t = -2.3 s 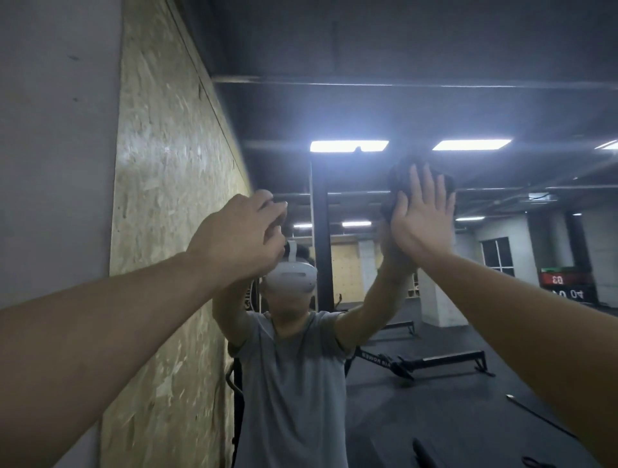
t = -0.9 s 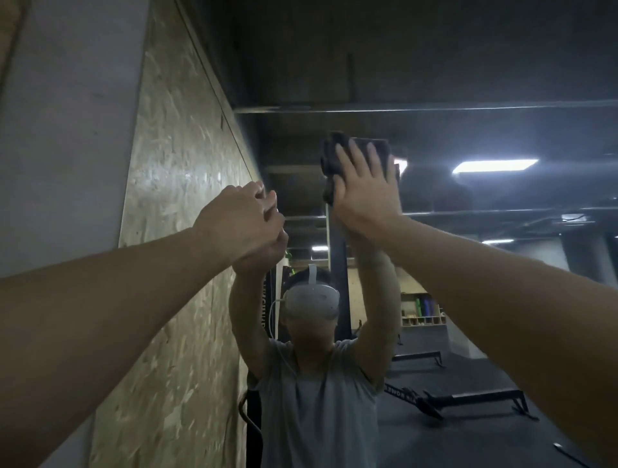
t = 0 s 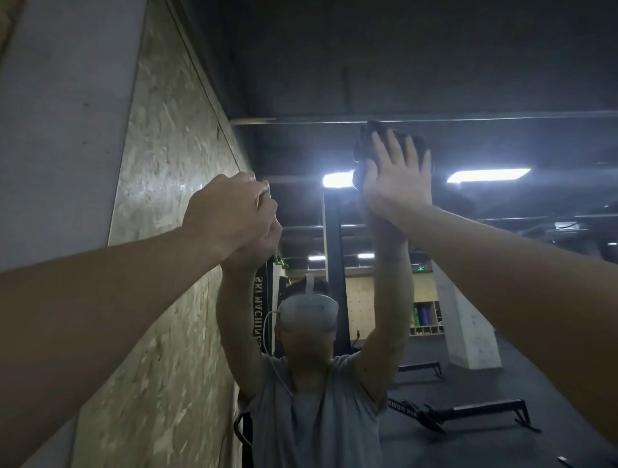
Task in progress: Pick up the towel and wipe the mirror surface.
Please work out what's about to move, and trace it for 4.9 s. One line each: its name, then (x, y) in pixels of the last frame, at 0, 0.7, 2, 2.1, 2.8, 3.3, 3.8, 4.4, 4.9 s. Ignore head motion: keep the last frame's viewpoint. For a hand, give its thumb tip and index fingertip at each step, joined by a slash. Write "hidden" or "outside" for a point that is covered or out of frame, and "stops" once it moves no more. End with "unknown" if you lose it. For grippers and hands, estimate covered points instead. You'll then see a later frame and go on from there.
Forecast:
dark gray folded towel: (391, 157) (379, 186) (378, 134) (373, 127) (325, 119) (254, 131) (356, 185) (345, 174) (299, 145)
left hand: (265, 196)/(263, 192) (289, 199)/(278, 183) (253, 175)/(250, 171) (249, 169)/(249, 176) (246, 167)/(250, 166) (251, 189)/(249, 170) (208, 216)/(217, 201) (213, 213)/(215, 191) (141, 193)/(155, 177)
right hand: (372, 162)/(377, 133) (367, 194)/(361, 164) (362, 140)/(363, 114) (356, 132)/(358, 105) (311, 122)/(310, 97) (246, 140)/(238, 115) (342, 194)/(345, 164) (320, 180)/(332, 153) (278, 148)/(293, 120)

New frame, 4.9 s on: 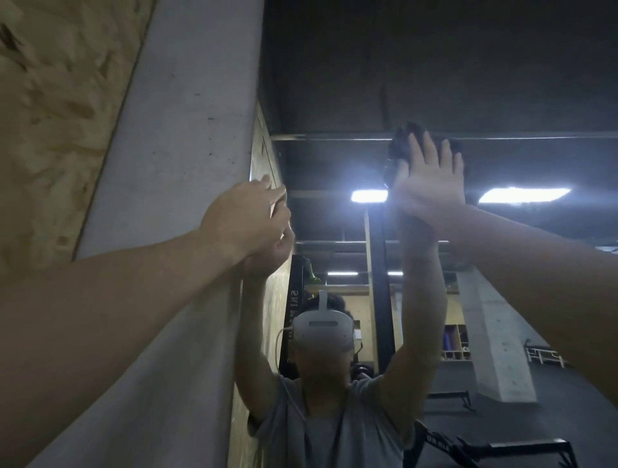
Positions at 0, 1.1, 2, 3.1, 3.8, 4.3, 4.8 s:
dark gray folded towel: (423, 159) (343, 118) (390, 141) (439, 201) (278, 262) (455, 231) (265, 284)
left hand: (281, 203)/(283, 188) (287, 209)/(282, 183) (287, 212)/(282, 184) (265, 252)/(267, 232) (236, 273)/(231, 257) (252, 278)/(252, 260) (205, 295)/(204, 268)
right hand: (404, 162)/(415, 135) (324, 119)/(330, 94) (370, 144)/(380, 120) (420, 204)/(429, 176) (267, 288)/(257, 253) (432, 242)/(437, 208) (242, 308)/(247, 263)

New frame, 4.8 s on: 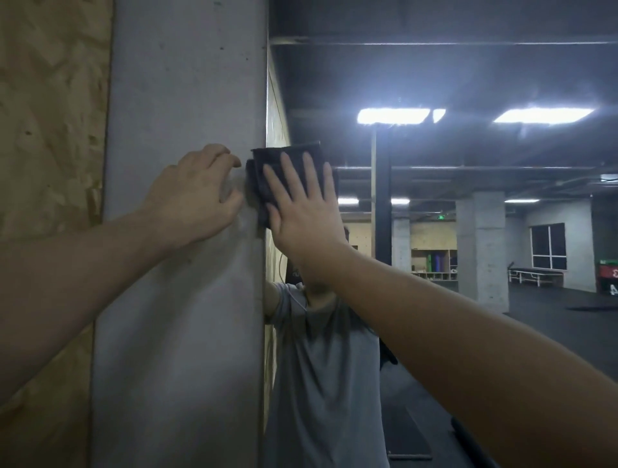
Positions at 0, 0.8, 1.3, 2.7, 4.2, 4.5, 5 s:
dark gray folded towel: (289, 183) (438, 182) (275, 207) (268, 292) (285, 366) (401, 363) (382, 378)
left hand: (238, 189)/(232, 167) (246, 218)/(242, 193) (218, 229)/(213, 205) (230, 286)/(226, 261) (236, 342)/(240, 310) (256, 355)/(260, 322) (230, 379)/(236, 345)
right hand: (270, 203)/(271, 164) (416, 195)/(423, 157) (256, 233)/(254, 197) (261, 326)/(248, 291) (285, 396)/(270, 360) (392, 395)/(384, 351) (357, 400)/(373, 356)

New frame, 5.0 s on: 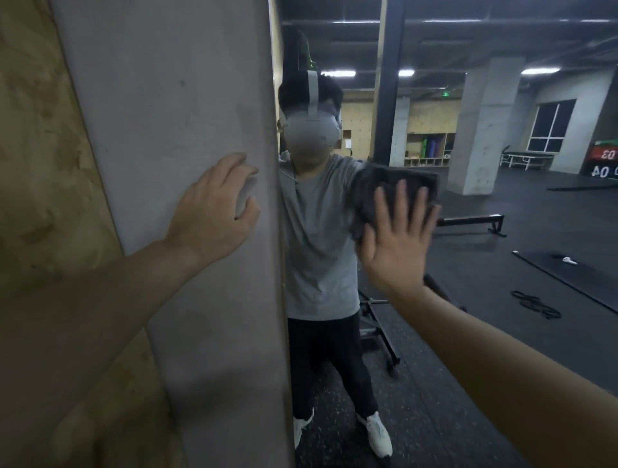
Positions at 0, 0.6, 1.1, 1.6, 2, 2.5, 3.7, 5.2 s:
dark gray folded towel: (394, 203) (310, 253) (437, 266) (288, 295) (330, 315) (394, 316) (426, 361) (306, 413)
left hand: (250, 201)/(250, 175) (262, 238)/(260, 207) (293, 279)/(282, 242) (269, 294)/(259, 258) (288, 319)/(281, 280) (281, 336)/(275, 298) (289, 361)/(284, 325) (278, 426)/(270, 391)
right hand: (369, 223)/(387, 184) (314, 278)/(297, 251) (430, 288)/(425, 260) (284, 327)/(271, 293) (338, 337)/(319, 315) (381, 336)/(377, 309) (403, 368)/(418, 341) (296, 435)/(288, 409)

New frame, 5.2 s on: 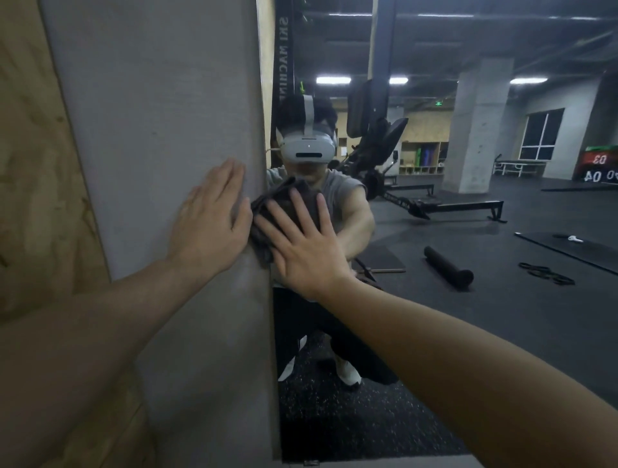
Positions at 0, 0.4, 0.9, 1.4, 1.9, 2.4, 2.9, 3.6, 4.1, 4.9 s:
dark gray folded towel: (290, 217) (368, 232) (391, 253) (301, 285) (418, 305) (286, 331) (375, 366) (293, 400) (343, 378) (353, 434)
left hand: (246, 199)/(237, 165) (274, 230)/(263, 189) (257, 266)/(247, 224) (263, 290)/(254, 248) (270, 311)/(262, 268) (252, 336)/(242, 295) (271, 358)/(262, 315) (267, 397)/(255, 352) (264, 427)/(258, 381) (276, 463)/(274, 423)
right hand: (275, 247)/(263, 211) (360, 264)/(353, 231) (368, 275)/(373, 241) (289, 314)/(273, 285) (410, 331)/(402, 302) (280, 357)/(261, 334) (380, 380)/(358, 362) (304, 429)/(277, 408) (344, 404)/(325, 379) (360, 455)/(335, 434)

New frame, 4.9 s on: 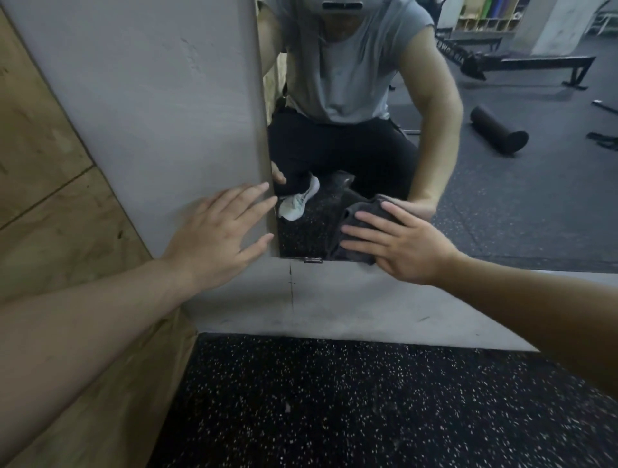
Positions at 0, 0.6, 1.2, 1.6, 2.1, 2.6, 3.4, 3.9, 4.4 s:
dark gray folded towel: (368, 230) (279, 235) (320, 236) (347, 209) (335, 242) (387, 236) (516, 140) (424, 225) (398, 108)
left hand: (267, 233)/(268, 198) (256, 246)/(253, 224) (294, 255)/(293, 232) (294, 252)/(294, 229) (308, 260)/(307, 238) (327, 259)/(327, 239) (315, 203)/(326, 171) (318, 216)/(333, 186) (310, 152)/(328, 109)
right hand: (374, 251)/(346, 228) (291, 261)/(264, 239) (333, 256)/(309, 233) (365, 232)/(338, 206) (349, 266)/(321, 248) (400, 257)/(370, 238) (474, 163)/(501, 129) (424, 246)/(414, 219) (379, 146)/(382, 101)

